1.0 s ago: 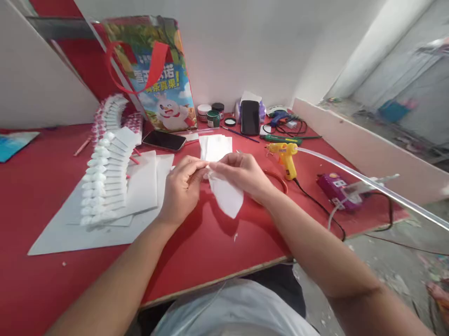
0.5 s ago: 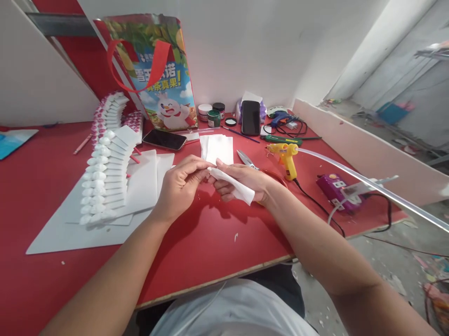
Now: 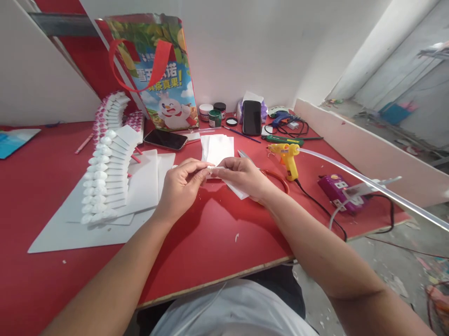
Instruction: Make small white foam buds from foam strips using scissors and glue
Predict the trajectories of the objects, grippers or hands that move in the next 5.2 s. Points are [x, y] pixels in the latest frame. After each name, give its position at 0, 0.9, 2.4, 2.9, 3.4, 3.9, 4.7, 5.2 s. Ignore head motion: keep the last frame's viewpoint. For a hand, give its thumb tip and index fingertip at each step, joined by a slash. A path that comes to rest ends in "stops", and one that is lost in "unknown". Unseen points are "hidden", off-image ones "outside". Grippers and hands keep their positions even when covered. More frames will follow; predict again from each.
white foam strip bud: [223, 178] [213, 172] [211, 169] [213, 168] [210, 169] [225, 182] [213, 168] [212, 168]
right hand: [208, 171]/[218, 177] [214, 172]/[220, 182] [211, 174]/[218, 184] [214, 172]/[223, 183] [212, 175]/[215, 180] [215, 165]/[208, 176] [213, 169]/[221, 178] [212, 168]/[218, 179]

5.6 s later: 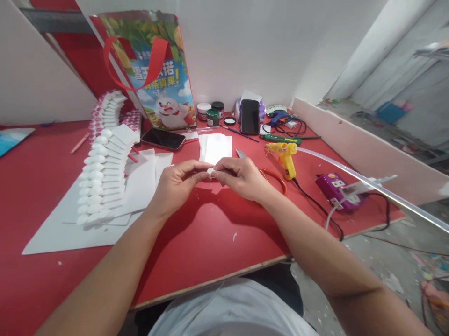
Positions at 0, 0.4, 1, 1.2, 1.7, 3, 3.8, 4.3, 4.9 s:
right hand: [211, 173]/[215, 180] [212, 170]/[216, 178] [207, 168]/[216, 171] [211, 169]/[216, 177] [213, 169]/[216, 176] [217, 144]/[212, 171] [210, 169]/[216, 174] [216, 168]/[217, 175] [212, 171]/[214, 180]

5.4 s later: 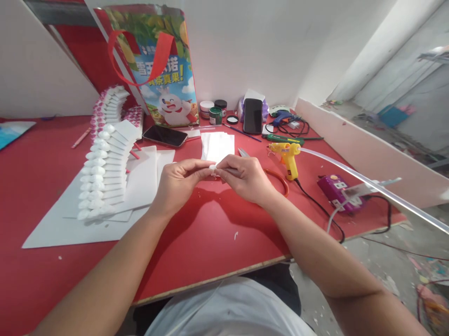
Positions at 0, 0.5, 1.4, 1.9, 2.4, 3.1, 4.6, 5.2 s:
left hand: [218, 169]/[216, 164] [219, 169]/[217, 167] [212, 163]/[212, 162] [210, 161]/[210, 159] [212, 165]/[213, 163] [214, 163]/[213, 163] [212, 162]/[212, 162] [216, 169]/[218, 165]
right hand: [216, 171]/[217, 176] [212, 171]/[218, 178] [209, 168]/[208, 173] [212, 165]/[215, 168] [218, 159]/[212, 171] [210, 165]/[217, 174] [215, 166]/[220, 174] [218, 168]/[219, 174]

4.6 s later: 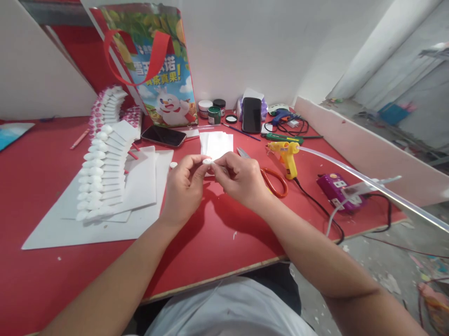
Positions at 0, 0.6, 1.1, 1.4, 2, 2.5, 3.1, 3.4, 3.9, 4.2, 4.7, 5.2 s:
white foam strip bud: [208, 161] [213, 166] [216, 167] [216, 169] [210, 165] [209, 163] [213, 167] [214, 168] [210, 167] [210, 164] [209, 171] [214, 168]
left hand: [210, 162]/[209, 162] [214, 168]/[217, 164] [211, 162]/[212, 162] [210, 164]/[213, 161] [211, 163]/[213, 162] [213, 163]/[214, 163] [214, 164]/[214, 164] [212, 164]/[212, 163] [212, 164]/[213, 165] [214, 163]/[214, 164] [218, 172]/[216, 168] [212, 167]/[216, 163]
right hand: [213, 165]/[218, 174] [215, 168]/[217, 174] [223, 143]/[220, 163] [214, 161]/[208, 164] [210, 168]/[212, 163] [205, 164]/[217, 171] [207, 160]/[215, 175] [211, 158]/[212, 177] [209, 168]/[214, 178] [215, 168]/[223, 180] [213, 174]/[217, 180] [212, 158]/[213, 173]

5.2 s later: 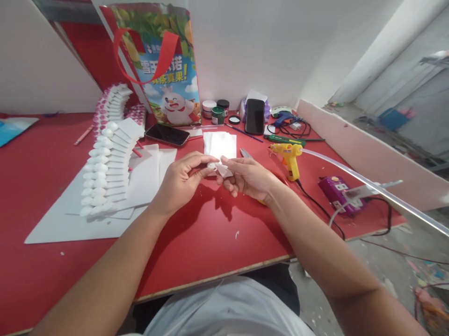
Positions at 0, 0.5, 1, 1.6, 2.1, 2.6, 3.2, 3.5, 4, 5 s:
right hand: [217, 157]/[217, 172] [214, 170]/[222, 172] [218, 169]/[223, 174] [218, 167]/[223, 176] [220, 174]/[217, 177] [225, 146]/[221, 165] [213, 166]/[214, 172] [218, 167]/[220, 175] [222, 176]/[214, 177] [211, 175]/[218, 174]

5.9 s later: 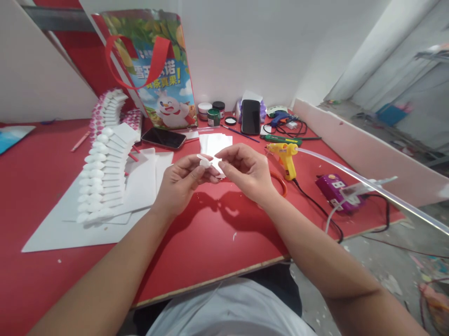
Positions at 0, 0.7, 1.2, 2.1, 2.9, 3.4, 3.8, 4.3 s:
white foam strip bud: [210, 163] [212, 167] stops
yellow hot glue gun: [285, 155] [285, 155] [285, 155] [284, 156] [254, 172] [246, 178] stops
left hand: [208, 165]/[211, 160] [213, 171]/[216, 166] [217, 173]/[215, 170] [217, 174]/[214, 173] stops
right hand: [218, 162]/[219, 158] [221, 160]/[219, 163] [219, 164]/[221, 166] [278, 164]/[285, 171] [244, 181]/[254, 197] [240, 188]/[252, 201] stops

